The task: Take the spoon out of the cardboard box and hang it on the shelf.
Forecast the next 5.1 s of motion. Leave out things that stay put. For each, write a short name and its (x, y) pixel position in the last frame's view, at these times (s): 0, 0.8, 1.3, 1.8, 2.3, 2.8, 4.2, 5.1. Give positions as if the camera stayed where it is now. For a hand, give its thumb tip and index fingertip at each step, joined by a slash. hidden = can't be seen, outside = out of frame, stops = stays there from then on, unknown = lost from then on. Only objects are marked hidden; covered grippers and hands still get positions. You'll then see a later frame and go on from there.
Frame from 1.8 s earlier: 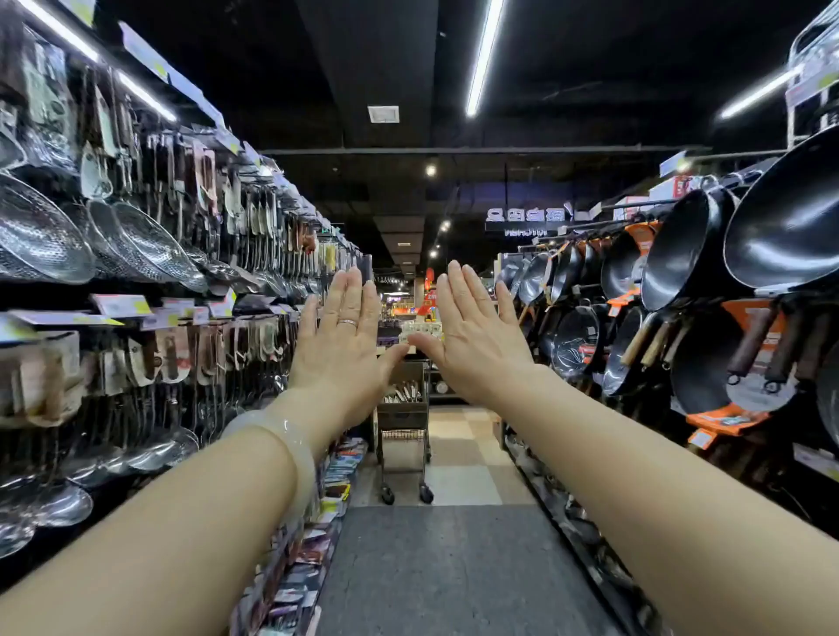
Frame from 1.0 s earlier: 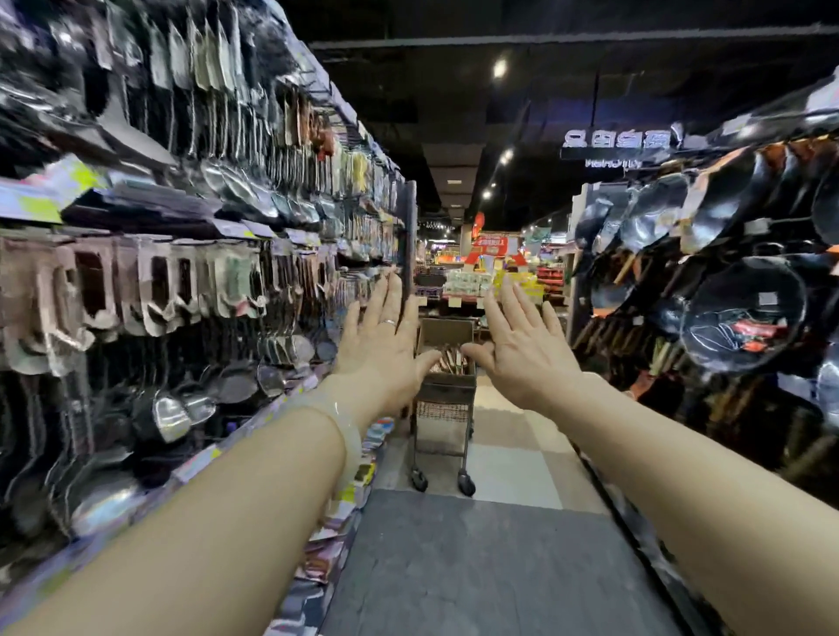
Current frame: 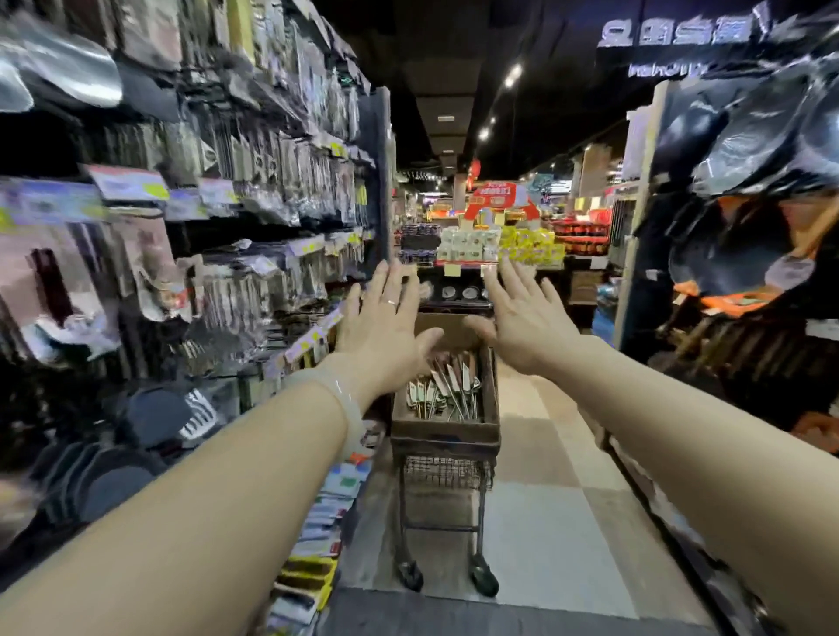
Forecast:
wooden-handled steel spatula: hidden hidden (469, 379) (471, 397) (472, 399) (454, 369) (435, 381) (415, 311)
wooden-handled steel spatula: hidden hidden hidden hidden hidden (468, 377) (471, 401) (441, 310)
left hand: (441, 321)/(414, 264) (450, 332)/(441, 320) (451, 371)/(443, 366) (449, 393)/(444, 389) (450, 391)/(446, 390) (450, 369)/(449, 372) (435, 383)/(440, 381) (415, 315)/(420, 311)
right hand: (465, 311)/(486, 264) (459, 333)/(469, 323) (457, 383)/(467, 376) (468, 399)/(472, 404) (472, 399)/(474, 402) (454, 374)/(453, 373) (470, 402)/(470, 406) (441, 316)/(438, 307)

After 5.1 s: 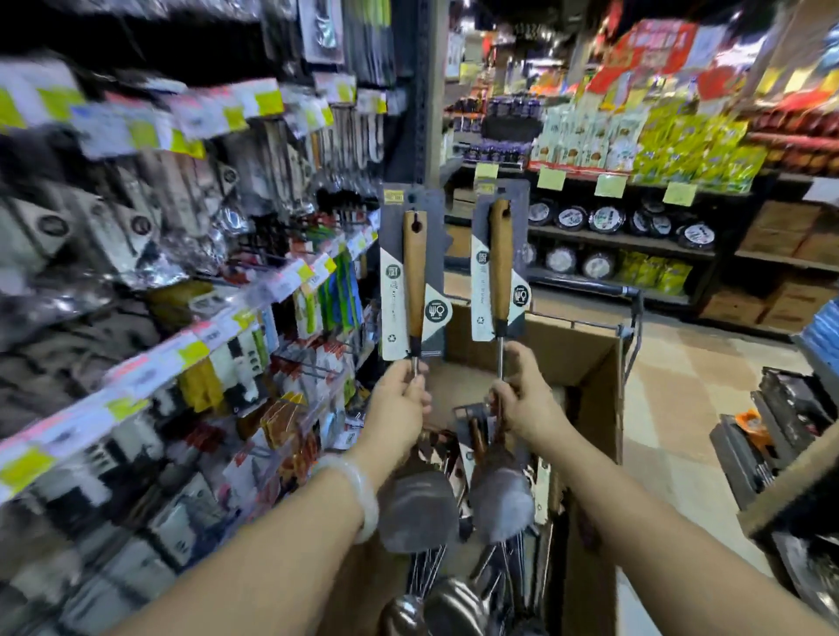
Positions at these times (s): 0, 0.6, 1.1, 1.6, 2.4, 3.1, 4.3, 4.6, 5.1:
wooden-handled steel spatula: (501, 363) outside hidden hidden hidden hidden hidden hidden hidden
left hand: (416, 372)/(432, 370) outside unknown
right hand: (499, 379)/(495, 344) outside unknown

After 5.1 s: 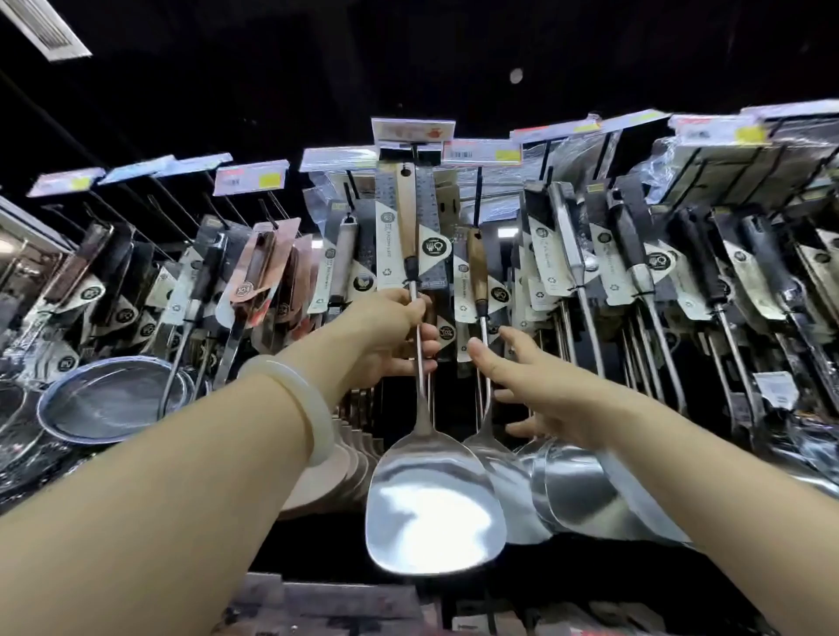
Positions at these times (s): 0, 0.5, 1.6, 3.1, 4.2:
wooden-handled steel spatula: (419, 361) (479, 367) (479, 380) (482, 375) hidden
left hand: (423, 300)/(436, 302) (481, 307)/(495, 312) (485, 324)/(494, 328) (458, 407)/(446, 325) unknown
right hand: (458, 340)/(487, 316) (478, 488)/(473, 386) (475, 484)/(472, 390) (458, 467)/(462, 374) unknown

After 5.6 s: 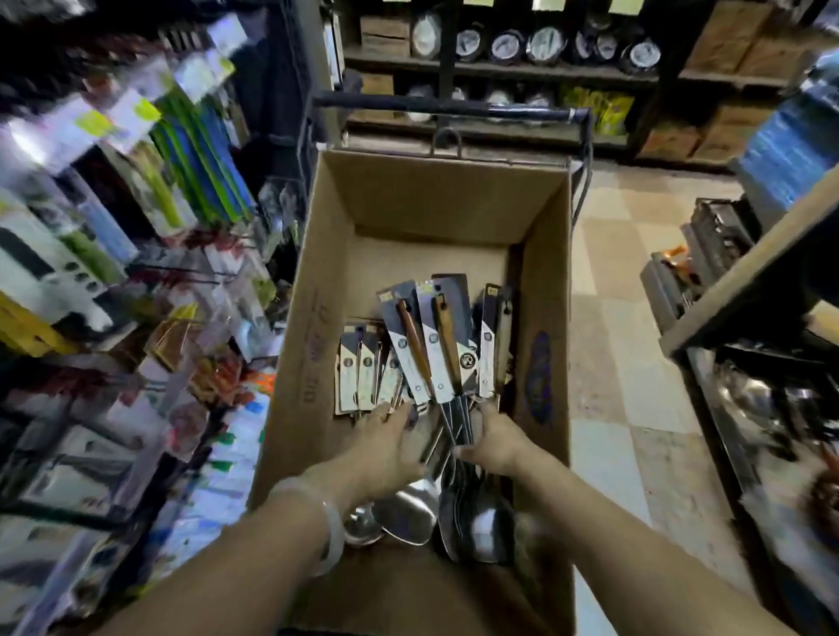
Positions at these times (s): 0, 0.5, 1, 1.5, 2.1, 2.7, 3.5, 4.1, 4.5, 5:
wooden-handled steel spatula: (496, 417) (495, 412) (489, 411) (498, 348) (408, 372) (399, 349) (375, 334) (341, 236) (66, 1) hidden
wooden-handled steel spatula: (463, 414) (463, 414) (463, 414) (463, 414) (463, 414) (463, 414) (447, 418) (435, 235) (300, 1) hidden
left hand: (431, 460)/(411, 390) (432, 442)/(423, 410) (425, 432)/(422, 412) (440, 397)/(436, 387) (405, 383)/(411, 383) (402, 424)/(402, 409) (386, 407)/(380, 399) (359, 330)/(361, 315) (189, 208)/(191, 164) unknown
right hand: (453, 450)/(477, 412) (483, 434)/(498, 421) (488, 432)/(487, 433) (490, 366)/(488, 381) (402, 401)/(395, 407) (388, 374)/(388, 381) (460, 462)/(456, 463) (431, 316)/(424, 319) (329, 185)/(316, 173) unknown

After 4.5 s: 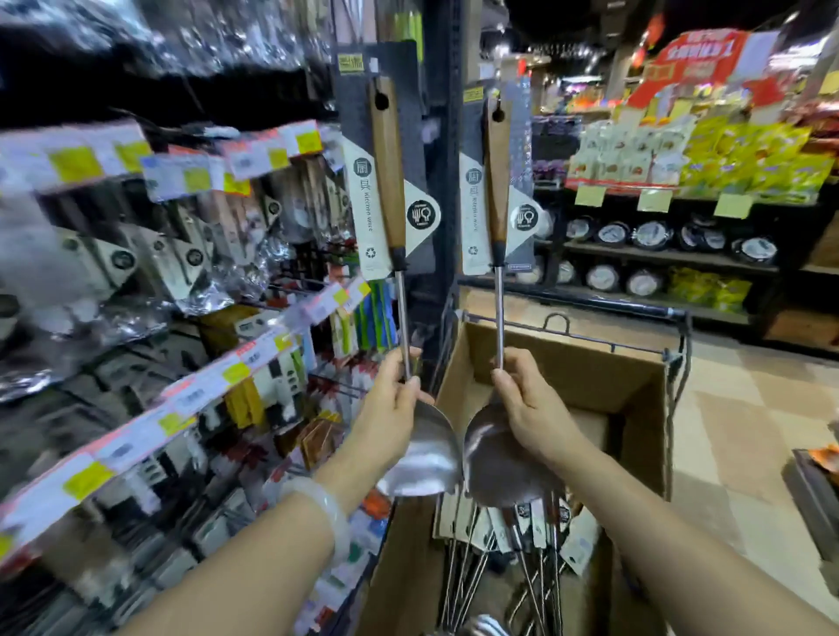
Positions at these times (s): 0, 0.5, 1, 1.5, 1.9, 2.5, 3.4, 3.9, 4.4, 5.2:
wooden-handled steel spatula: (400, 286) outside hidden hidden hidden hidden hidden hidden hidden hidden
left hand: (416, 372)/(424, 351) outside unknown
right hand: (492, 371)/(487, 364) (30, 461)/outside unknown

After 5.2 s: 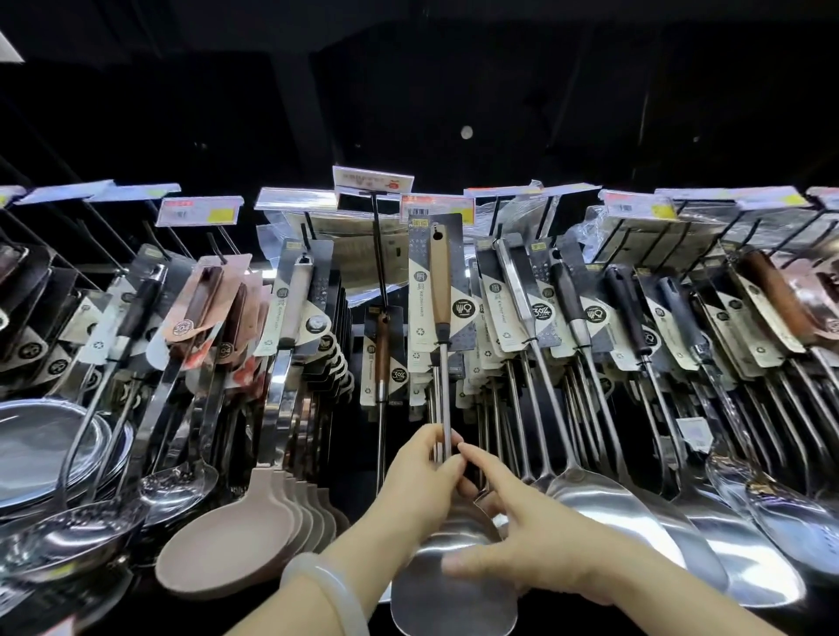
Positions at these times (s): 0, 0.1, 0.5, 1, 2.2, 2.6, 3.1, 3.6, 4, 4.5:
left hand: (459, 453)/(469, 445) (457, 458)/(469, 449) (460, 473)/(468, 461) (455, 435)/(464, 425) (455, 502)/(452, 465) (451, 515)/(424, 426) outside unknown
right hand: (434, 553)/(448, 420) (435, 550)/(447, 425) (473, 610)/(446, 444) (475, 560)/(439, 417) (467, 572)/(439, 448) (461, 528)/(454, 419) outside unknown

